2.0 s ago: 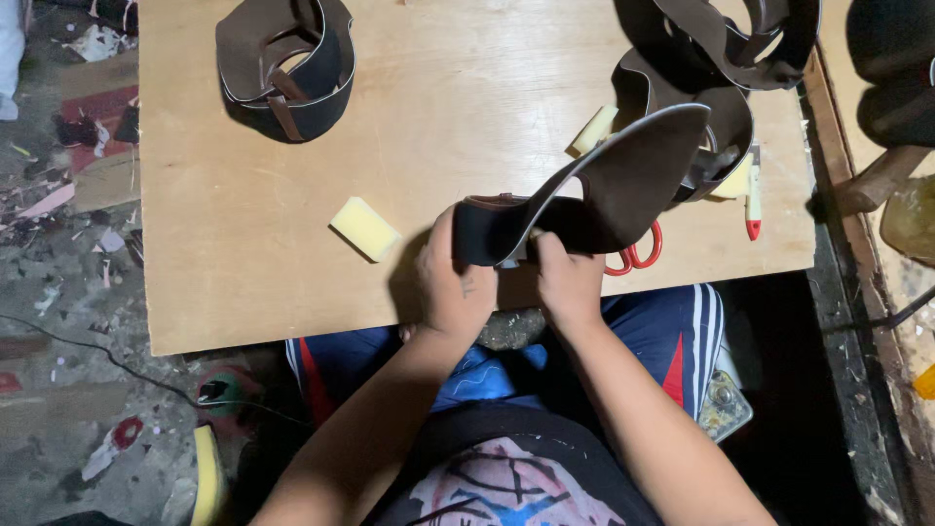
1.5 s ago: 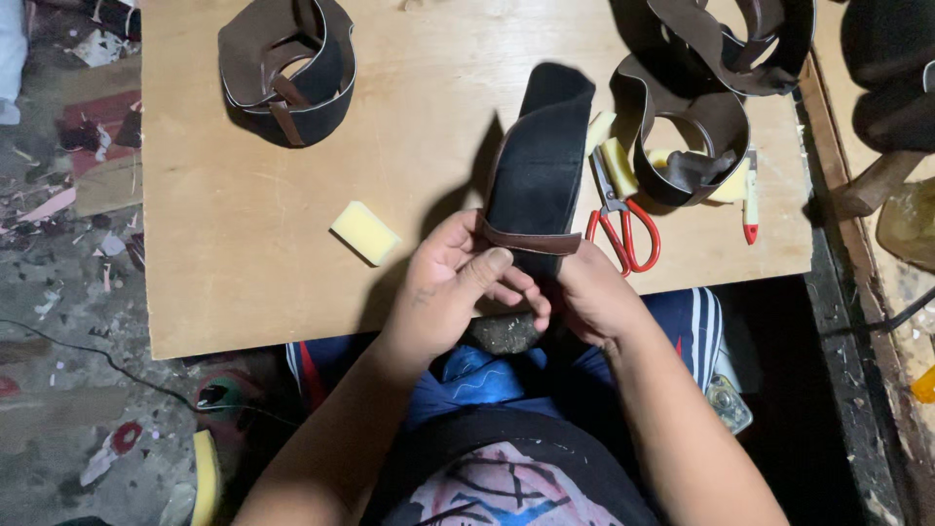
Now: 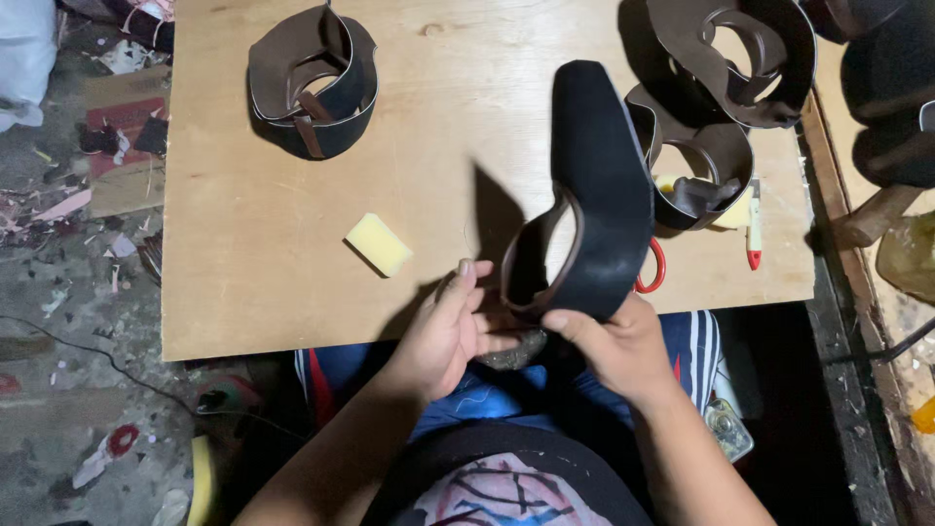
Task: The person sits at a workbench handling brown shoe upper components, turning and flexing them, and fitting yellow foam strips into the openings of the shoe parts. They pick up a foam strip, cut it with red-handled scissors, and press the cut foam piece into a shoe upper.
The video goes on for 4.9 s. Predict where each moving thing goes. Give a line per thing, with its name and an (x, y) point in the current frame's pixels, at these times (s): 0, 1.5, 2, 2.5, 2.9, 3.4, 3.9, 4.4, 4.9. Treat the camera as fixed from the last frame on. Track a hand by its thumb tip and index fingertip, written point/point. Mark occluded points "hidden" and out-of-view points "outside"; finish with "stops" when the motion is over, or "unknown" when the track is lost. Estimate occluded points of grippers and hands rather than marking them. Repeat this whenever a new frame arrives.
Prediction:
black and brown shoe upper: (587, 202) (491, 392) (505, 371) (566, 231) (424, 132) (301, 59) (292, 44) (305, 60) (304, 68)
left hand: (467, 279)/(500, 276) (492, 302)/(493, 279) (488, 296)/(496, 298) (503, 312)/(503, 271) (390, 202)/(390, 201) (267, 76)/(230, 63) (321, 90)/(322, 85) (345, 151)/(319, 81) (428, 334)/(429, 310)
right hand: (550, 329)/(547, 311) (518, 306)/(514, 289) (522, 301)/(520, 299) (543, 274)/(545, 276) (525, 313)/(520, 306) (541, 324)/(534, 316) (540, 325)/(532, 318) (668, 220)/(673, 212) (752, 143)/(780, 138)

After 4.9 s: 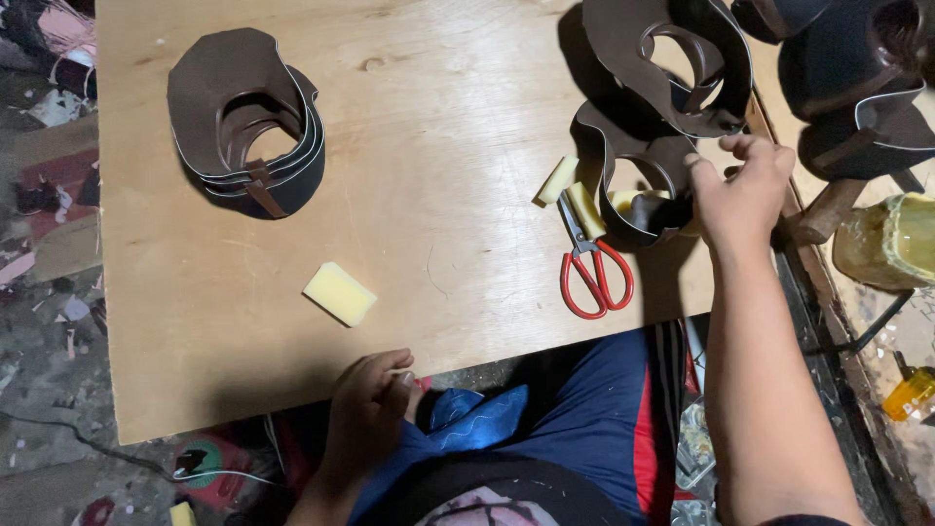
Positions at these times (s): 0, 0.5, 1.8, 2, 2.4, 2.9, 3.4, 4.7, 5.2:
black and brown shoe upper: (668, 56) (667, 50) (354, 360) (350, 339) (369, 283) (385, 277) (359, 271) (375, 335) (425, 335)
red-handled scissors: (589, 256) (589, 256) (585, 256) (549, 289) (533, 384) (520, 384) (519, 383) (567, 260) (567, 260)
left hand: (404, 375)/(402, 349) (415, 380)/(415, 362) (430, 293)/(436, 277) (417, 289)/(422, 273) (407, 273)/(414, 266) (419, 272)/(424, 267) (413, 274)/(417, 272) (445, 311)/(455, 315) (511, 371)/(493, 351)
right hand: (703, 147)/(729, 140) (731, 51)/(749, 34) (580, 288)/(601, 272) (565, 326)/(558, 319) (541, 413)/(534, 398) (531, 413)/(525, 398) (531, 412)/(533, 400) (512, 329)/(511, 332) (539, 308)/(534, 311)

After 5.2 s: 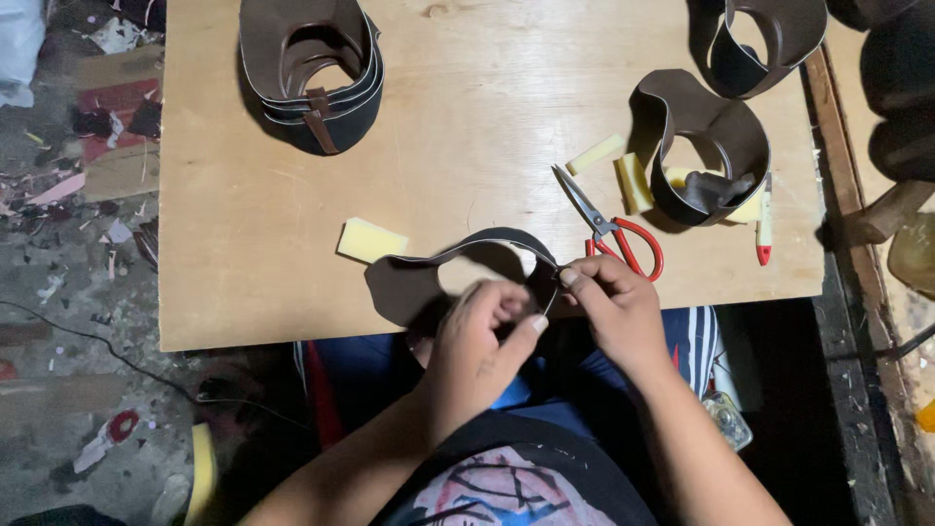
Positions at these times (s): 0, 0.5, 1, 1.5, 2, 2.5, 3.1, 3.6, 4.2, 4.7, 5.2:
black and brown shoe upper: (460, 285) (450, 292) (453, 298) (441, 305) (426, 281) (428, 276) (442, 278) (443, 271) (445, 277) (444, 274) (438, 278)
narrow yellow foam strip: (595, 155) (595, 155) (595, 155) (595, 155) (596, 153) (497, 239) (503, 236) (505, 233) (499, 248) (492, 249) (496, 240)
left hand: (539, 333)/(523, 311) (530, 290)/(529, 282) (537, 291)/(534, 294) (496, 295)/(489, 279) (478, 270)/(472, 248) (484, 261)/(474, 242) (497, 255)/(486, 232) (495, 248)/(487, 219) (498, 252)/(503, 237) (491, 253)/(499, 242) (490, 246)/(494, 239)
right hand: (572, 277)/(567, 280) (566, 285)/(554, 289) (563, 289)/(552, 294) (561, 266)/(554, 275) (578, 174)/(588, 153) (512, 262)/(521, 251) (508, 252)/(522, 241) (516, 253)/(534, 241) (508, 261)/(513, 258) (499, 274)/(503, 262) (499, 255)/(506, 248)

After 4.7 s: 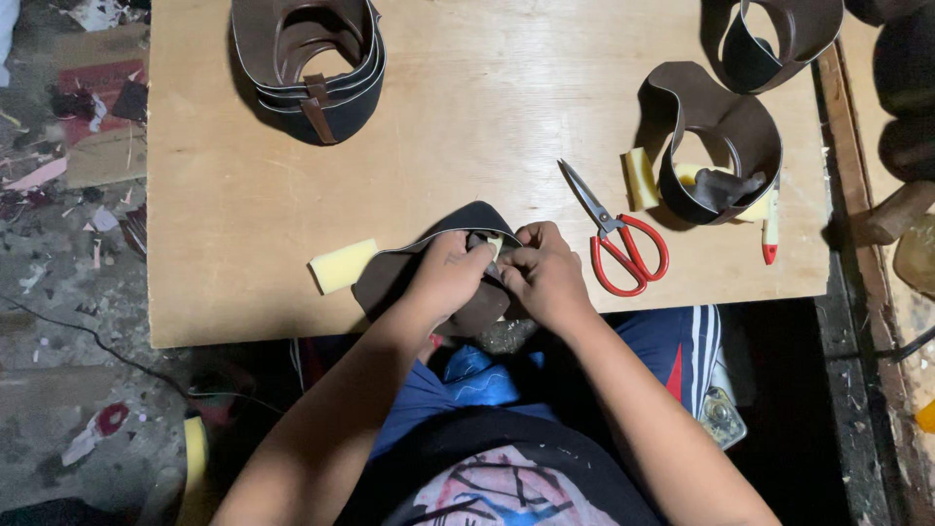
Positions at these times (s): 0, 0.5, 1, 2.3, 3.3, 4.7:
black and brown shoe upper: (444, 269) (438, 272) (440, 268) (444, 321) (456, 333) (492, 344)
left hand: (493, 247)/(501, 237) (491, 241)/(495, 233) (498, 246)/(506, 236) (484, 297)/(504, 281) (497, 311)/(511, 290) (480, 288)/(487, 286)
right hand: (500, 270)/(504, 257) (501, 250)/(508, 242) (505, 251)/(509, 239) (507, 294)/(504, 295) (500, 302)/(518, 307) (523, 293)/(526, 285)

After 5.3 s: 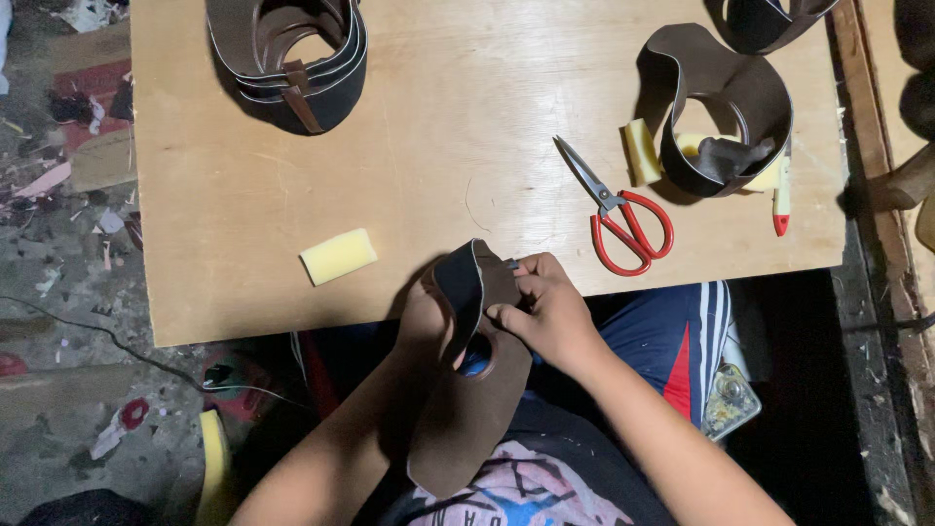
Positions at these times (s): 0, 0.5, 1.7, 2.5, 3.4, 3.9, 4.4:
black and brown shoe upper: (470, 358) (469, 366) (473, 360) (492, 352) (492, 320) (489, 331) (489, 350)
left hand: (458, 265)/(473, 258) (483, 285)/(479, 256) (487, 274)/(489, 269) (501, 280)/(500, 261) (511, 300)/(522, 262) (498, 280)/(506, 261) (504, 292)/(512, 270)
right hand: (496, 314)/(504, 295) (493, 326)/(503, 313) (504, 298)/(506, 291) (515, 300)/(526, 292) (524, 278)/(527, 272) (518, 290)/(533, 286) (515, 285)/(528, 286)

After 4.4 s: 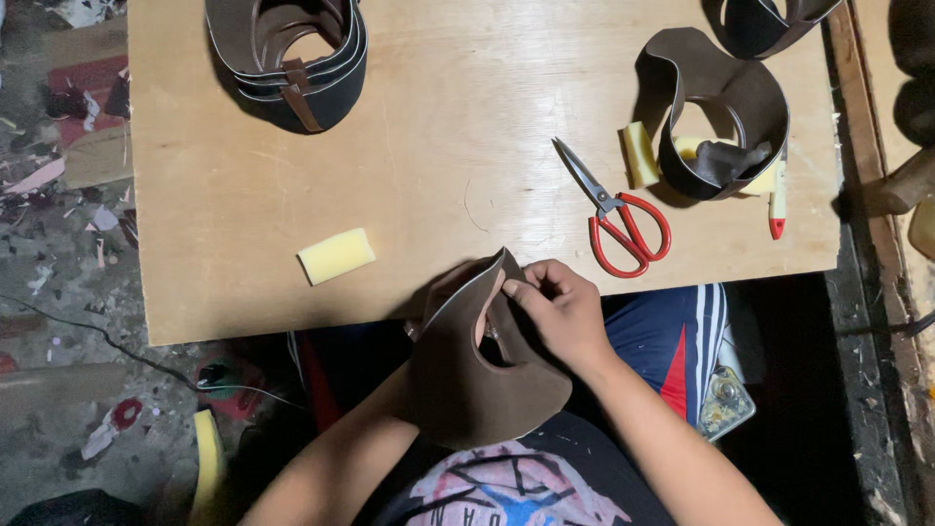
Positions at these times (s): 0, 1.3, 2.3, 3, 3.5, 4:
black and brown shoe upper: (486, 351) (540, 247) (555, 239) (497, 152) (514, 376) (512, 377)
left hand: (502, 293)/(510, 271) (496, 247)/(500, 234) (494, 232)/(483, 197) (482, 239)/(475, 239) (487, 273)/(493, 247) (489, 294)/(485, 279)
right hand: (513, 286)/(526, 287) (532, 242)/(537, 237) (527, 233)/(529, 219) (530, 215)/(544, 191) (515, 298)/(514, 239) (514, 303)/(527, 282)

